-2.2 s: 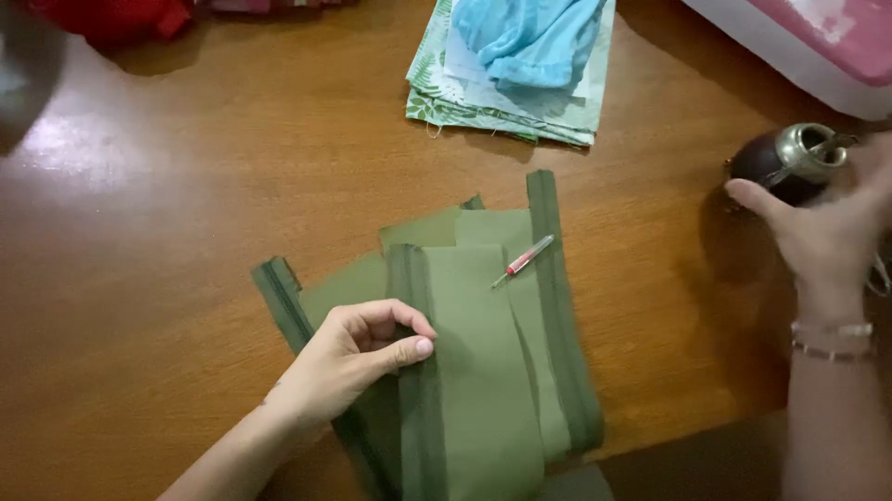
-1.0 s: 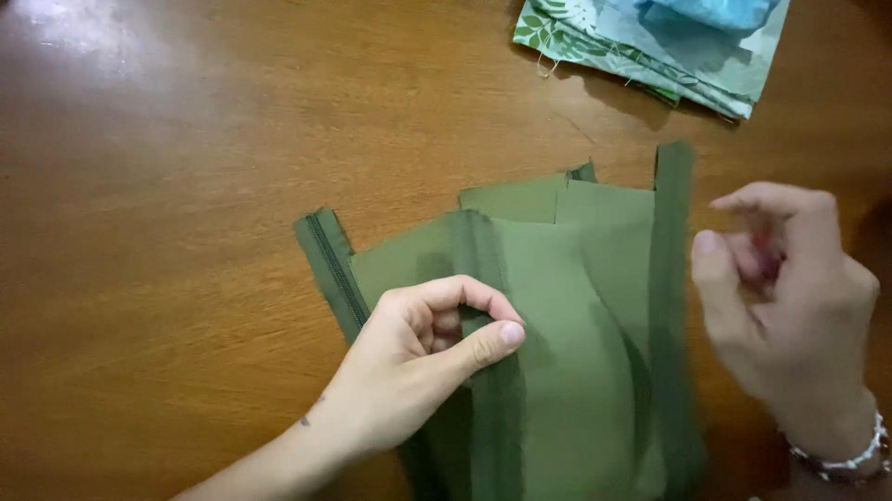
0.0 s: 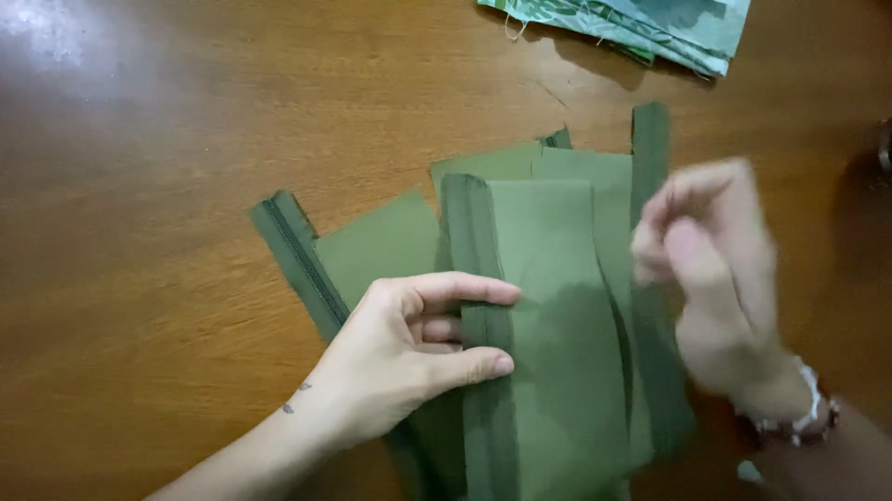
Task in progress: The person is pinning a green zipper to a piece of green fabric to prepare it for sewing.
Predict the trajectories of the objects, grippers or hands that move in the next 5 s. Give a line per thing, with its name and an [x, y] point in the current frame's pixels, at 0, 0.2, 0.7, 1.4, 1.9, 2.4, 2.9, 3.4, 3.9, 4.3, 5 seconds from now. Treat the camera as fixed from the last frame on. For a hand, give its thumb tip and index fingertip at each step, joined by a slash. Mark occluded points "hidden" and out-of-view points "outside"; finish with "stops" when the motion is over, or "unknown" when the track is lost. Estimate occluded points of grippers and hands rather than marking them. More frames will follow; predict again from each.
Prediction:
green fabric strip with zipper: [530, 334] [521, 323] [507, 300] stops
red seam ripper: [600, 291] [579, 308] [547, 312] [552, 314] [551, 314] [551, 315] [551, 313] [550, 313] [550, 313] [550, 314] [550, 321]
left hand: [512, 365]/[522, 305] [503, 353]/[512, 286] [464, 312]/[498, 287] [478, 314]/[506, 285] [480, 314]/[507, 285] [479, 314]/[508, 284] [481, 314]/[507, 284] [479, 312]/[507, 279] [476, 313]/[506, 283] [478, 314]/[481, 297] [475, 319]/[478, 293]
right hand: [674, 226]/[660, 226] [557, 319]/[531, 322] [527, 313]/[518, 309] [521, 323]/[520, 313] [520, 322]/[520, 314] [516, 325]/[518, 316] [519, 319]/[521, 317] [519, 315]/[519, 316] [516, 319]/[518, 315] [517, 317]/[520, 314] [518, 328]/[518, 322]

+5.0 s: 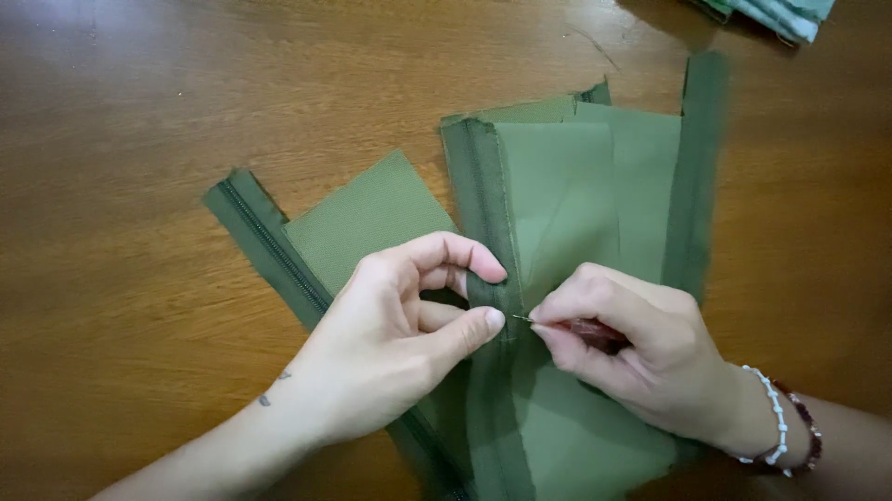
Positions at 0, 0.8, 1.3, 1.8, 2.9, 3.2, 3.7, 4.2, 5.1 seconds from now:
red seam ripper: [584, 330] [584, 335] [580, 320] [598, 306] [597, 320] [597, 321] [595, 321] [594, 334] [592, 302]
left hand: [494, 317]/[500, 288] [493, 322]/[509, 293] [507, 316]/[512, 283] [498, 320]/[504, 276] [511, 329]/[514, 288] [513, 328]/[515, 286] [513, 326]/[515, 284] [513, 327]/[518, 286] [494, 323]/[506, 283]
right hand: [543, 330]/[544, 325] [543, 342]/[544, 332] [542, 327]/[549, 313] [566, 308]/[564, 311] [555, 324]/[561, 317] [552, 325]/[560, 318] [551, 324]/[558, 320] [549, 343]/[552, 331] [591, 306]/[581, 305]

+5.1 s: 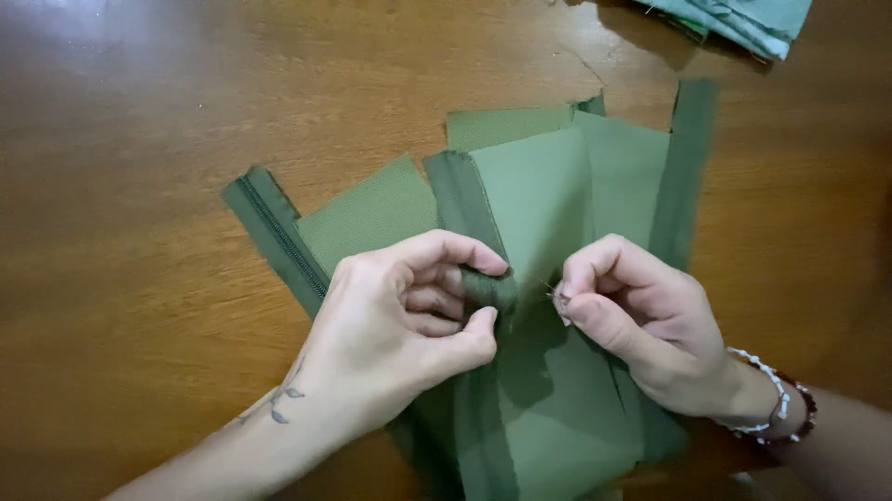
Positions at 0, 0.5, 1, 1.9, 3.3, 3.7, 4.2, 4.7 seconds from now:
green fabric strip with zipper: [530, 306] [535, 307] [538, 302] [539, 302] [535, 306] [521, 290] [544, 292] [546, 283]
red seam ripper: [583, 301] [585, 315] [587, 330] [585, 336] [582, 355] [569, 424] [608, 301] [594, 312]
left hand: [491, 320]/[502, 283] [481, 313]/[495, 279] [498, 314]/[521, 280] [500, 315]/[525, 277] [497, 316]/[522, 277] [472, 269]/[491, 241] [502, 326]/[524, 266] [510, 331]/[532, 280]
right hand: [582, 303]/[573, 304] [770, 194]/[751, 206] [549, 336]/[552, 329] [549, 339]/[549, 335] [541, 357]/[539, 350] [525, 421]/[532, 420] [568, 303]/[570, 298] [553, 313]/[553, 306]

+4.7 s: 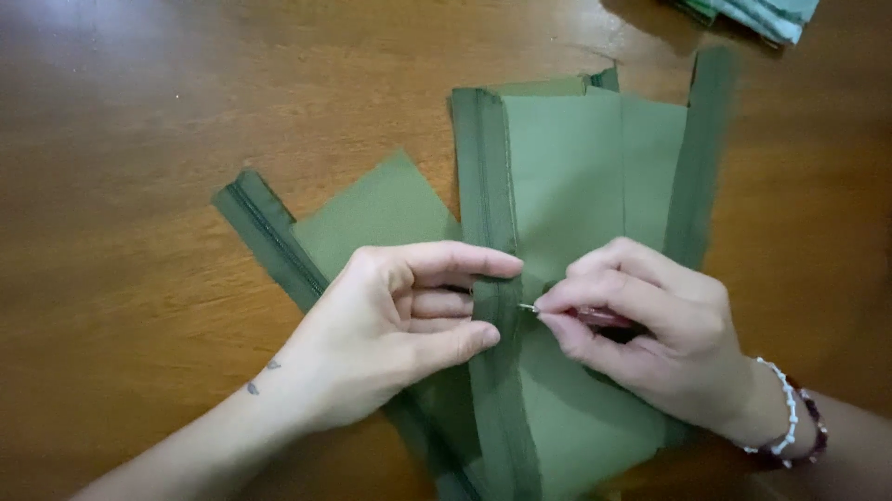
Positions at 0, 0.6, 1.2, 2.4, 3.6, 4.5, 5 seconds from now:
red seam ripper: [590, 316] [584, 319] [583, 321] [571, 362] [588, 321] stops
left hand: [501, 336]/[525, 283] [501, 338]/[528, 284] [500, 338]/[526, 282] [490, 324]/[520, 271] [493, 330]/[519, 240] stops
right hand: [547, 317]/[547, 309] [544, 317]/[542, 311] [540, 323]/[542, 316] [534, 368]/[527, 359] [540, 320]/[546, 315] [539, 320]/[545, 315] [537, 327]/[539, 319]

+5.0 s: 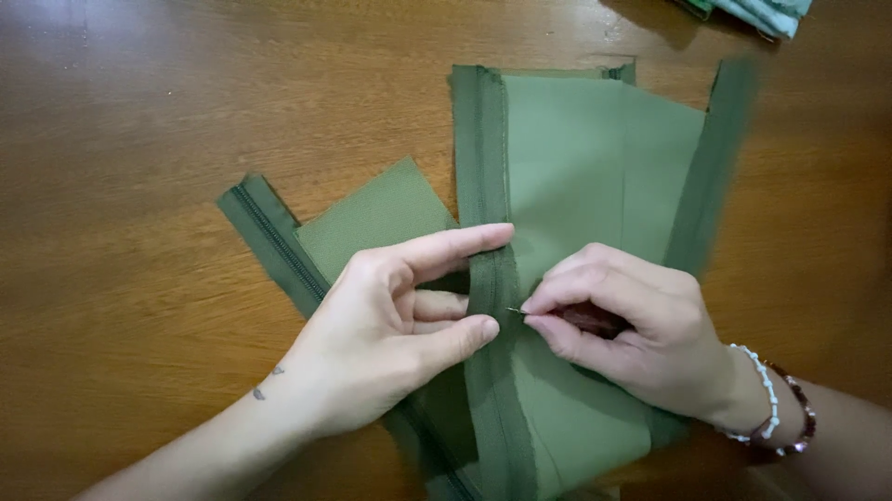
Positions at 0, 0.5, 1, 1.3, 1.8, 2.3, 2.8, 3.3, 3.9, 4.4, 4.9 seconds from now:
green fabric strip with zipper: [534, 276] [529, 277] [514, 261] [529, 270] [536, 267] stops
red seam ripper: [577, 319] [573, 361] [598, 399] [593, 325] [586, 323] [583, 319] stops
left hand: [496, 326]/[517, 233] [491, 321]/[511, 227] [472, 292]/[484, 186] [493, 339]/[495, 188] [497, 343]/[506, 195] stops
right hand: [533, 322]/[534, 314] [527, 365]/[534, 362] [537, 411]/[556, 414] [543, 323]/[552, 320] [537, 321]/[543, 316] [536, 317]/[541, 311] [533, 322]/[536, 315] stops

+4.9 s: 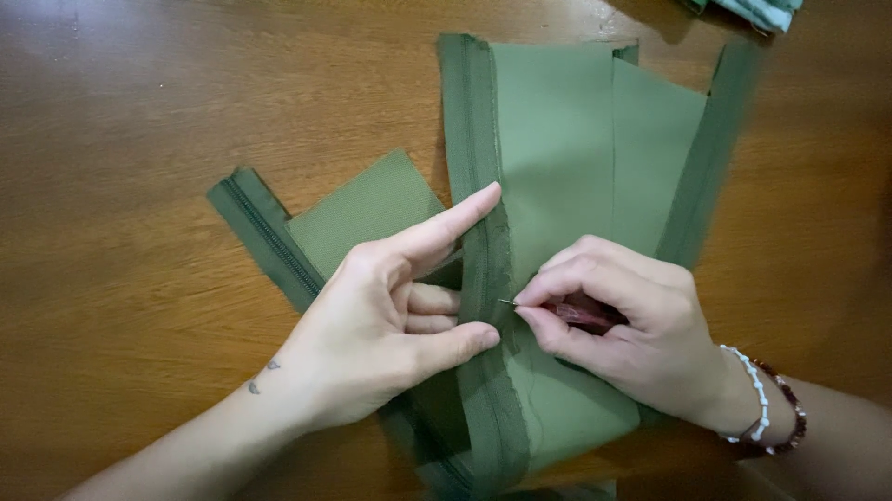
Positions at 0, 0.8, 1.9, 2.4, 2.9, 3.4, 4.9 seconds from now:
green fabric strip with zipper: [530, 260] [529, 260] [523, 267] [526, 277] [527, 286] [515, 291] [565, 314]
red seam ripper: [570, 313] [568, 313] [562, 366] [576, 379] [575, 394] [587, 394] [632, 279]
left hand: [492, 335]/[501, 185] [492, 337]/[504, 186] [483, 320]/[492, 177] [485, 316]/[485, 178] [454, 325]/[486, 182] [457, 323]/[472, 213] [512, 345]/[538, 206]
right hand: [522, 311]/[526, 307] [520, 309]/[524, 305] [513, 373]/[523, 370] [528, 388]/[543, 386] [517, 406]/[531, 400] [536, 407]/[549, 405] [590, 266]/[593, 282]

